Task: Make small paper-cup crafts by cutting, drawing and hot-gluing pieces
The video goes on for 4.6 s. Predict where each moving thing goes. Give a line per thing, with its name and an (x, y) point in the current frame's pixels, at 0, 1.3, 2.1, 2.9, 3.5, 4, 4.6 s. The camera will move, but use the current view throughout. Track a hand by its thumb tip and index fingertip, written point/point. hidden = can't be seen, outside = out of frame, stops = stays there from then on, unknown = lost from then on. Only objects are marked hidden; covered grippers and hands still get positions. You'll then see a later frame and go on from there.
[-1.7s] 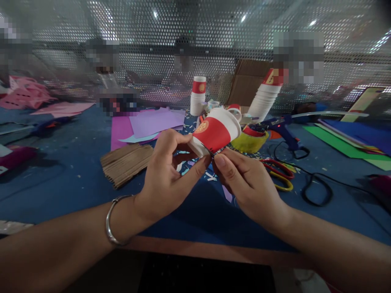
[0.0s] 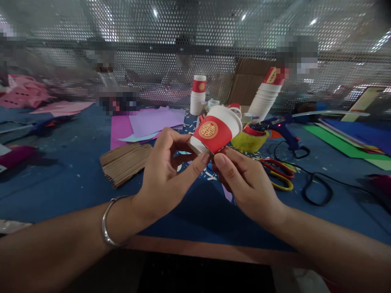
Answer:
left hand: (212, 156)/(194, 147) (210, 151)/(194, 147) (210, 163)/(191, 139) (212, 155)/(194, 143) (205, 145)/(193, 137) (209, 152)/(192, 143) (212, 155)/(193, 143)

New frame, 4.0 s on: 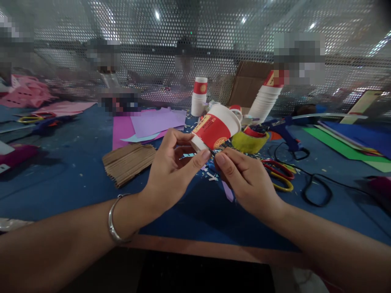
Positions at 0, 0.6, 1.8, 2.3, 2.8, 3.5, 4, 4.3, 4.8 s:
red and white paper cup: (217, 129) (218, 128) (216, 128) (216, 130) (216, 125) (213, 128) (210, 131) (209, 128) (215, 131)
left hand: (212, 152)/(195, 143) (215, 155)/(196, 143) (211, 150)/(198, 145) (212, 150)/(199, 146) (205, 142)/(195, 137) (205, 144)/(193, 132) (203, 142)/(190, 134) (206, 142)/(191, 134) (198, 138)/(197, 140)
right hand: (215, 156)/(225, 176) (216, 155)/(225, 176) (215, 155)/(222, 174) (216, 153)/(225, 172) (216, 151)/(223, 171) (210, 152)/(217, 170) (209, 149)/(217, 166) (210, 150)/(216, 166) (213, 148)/(215, 164)

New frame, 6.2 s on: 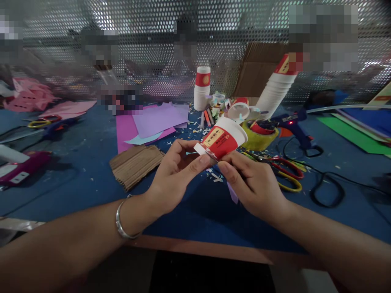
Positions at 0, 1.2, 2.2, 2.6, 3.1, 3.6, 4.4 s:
red and white paper cup: (223, 138) (228, 141) (227, 145) (226, 145) (224, 146) (224, 146) (218, 147)
white paper cup base: (203, 153) (206, 156) (207, 159) (207, 159) (206, 158) (197, 152) (196, 151)
metal craft knife: (213, 159) (216, 160) (214, 161) (215, 162) (216, 160) (247, 139) (237, 137)
left hand: (209, 155)/(200, 147) (217, 163)/(203, 150) (219, 166)/(207, 154) (219, 167)/(206, 155) (219, 165)/(202, 152) (206, 154)/(195, 139) (201, 148)/(192, 140)
right hand: (220, 165)/(223, 176) (223, 168)/(227, 179) (219, 169)/(223, 177) (219, 171)/(222, 179) (221, 168)/(225, 179) (228, 149)/(244, 147) (225, 142)/(229, 144)

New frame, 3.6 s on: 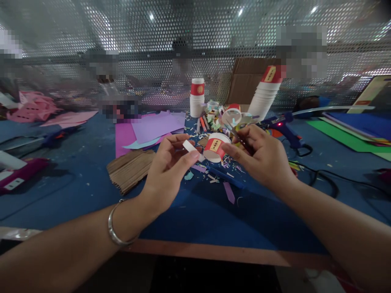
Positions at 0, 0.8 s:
right hand: (220, 146)/(236, 146) (219, 143)/(223, 146)

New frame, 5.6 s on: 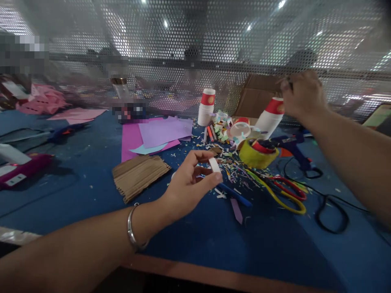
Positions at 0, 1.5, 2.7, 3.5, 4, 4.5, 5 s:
white paper cup base: (214, 168) (234, 186) (233, 181) (237, 188) (238, 190) (241, 192) (206, 151)
left hand: (226, 173)/(214, 159) (241, 185)/(234, 175) (238, 186)/(235, 168) (235, 193)/(236, 176) (235, 192)/(237, 177) (238, 189)/(238, 177) (208, 156)/(206, 135)

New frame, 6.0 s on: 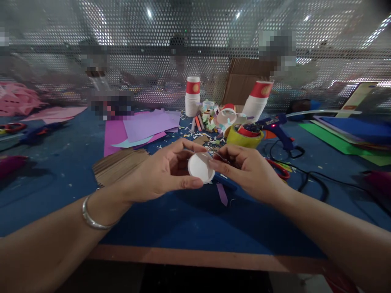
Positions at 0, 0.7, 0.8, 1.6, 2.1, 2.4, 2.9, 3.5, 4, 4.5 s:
white paper cup base: (201, 168) (212, 166) (212, 166) (210, 169) (210, 170) (210, 170) (211, 169) (210, 173) (210, 176) (210, 171)
white paper cup base: (168, 170) (166, 170) (168, 168) (197, 167) (199, 169) (199, 170) (200, 168) (199, 172) (201, 175) hidden
metal craft knife: (220, 157) (226, 152) (227, 153) (221, 156) (222, 159) (223, 157) (225, 152) (225, 158) (223, 160) (226, 155)
left hand: (205, 184)/(205, 154) (161, 164)/(154, 168) (161, 161)/(155, 166) (203, 171)/(205, 152) (209, 181)/(212, 155) (212, 185)/(212, 154) (211, 186)/(211, 147) (211, 197)/(210, 160) (209, 198)/(213, 163) (208, 185)/(215, 156)
right hand: (208, 163)/(212, 166) (218, 159)/(223, 166) (219, 159)/(223, 165) (217, 162)/(222, 165) (218, 164)/(223, 166) (219, 165)/(222, 166) (218, 158)/(223, 161) (220, 165)/(220, 162) (218, 166)/(220, 165) (213, 159)/(219, 160)

